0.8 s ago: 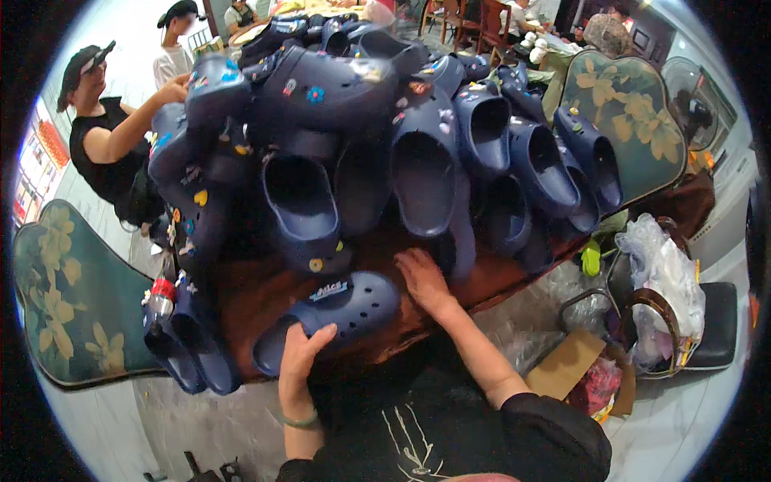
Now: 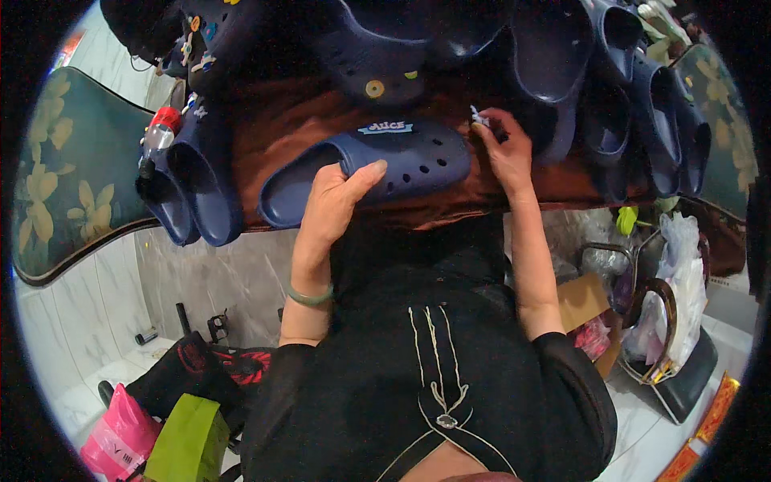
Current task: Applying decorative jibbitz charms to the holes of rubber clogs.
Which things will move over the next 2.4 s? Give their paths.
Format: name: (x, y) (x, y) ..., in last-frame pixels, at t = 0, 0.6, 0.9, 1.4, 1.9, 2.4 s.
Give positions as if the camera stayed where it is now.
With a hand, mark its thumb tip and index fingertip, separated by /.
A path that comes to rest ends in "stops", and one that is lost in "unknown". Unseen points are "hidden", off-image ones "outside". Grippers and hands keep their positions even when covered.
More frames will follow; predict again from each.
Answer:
navy clog with Alice label: (367, 169) (357, 172) (356, 162) (351, 170) (357, 166) (368, 166)
small white bear charm: (478, 117) (441, 168) (410, 175) (411, 176) (411, 176) (409, 182)
left hand: (377, 161)/(385, 171) (379, 162)/(387, 175) (385, 161)/(381, 181) (390, 186)/(390, 186) (395, 177)/(391, 175) (391, 181)/(389, 173)
right hand: (476, 125)/(482, 113) (447, 167)/(450, 156) (415, 180)/(419, 167) (412, 192)/(417, 157) (450, 154)/(461, 136) (472, 118)/(474, 107)

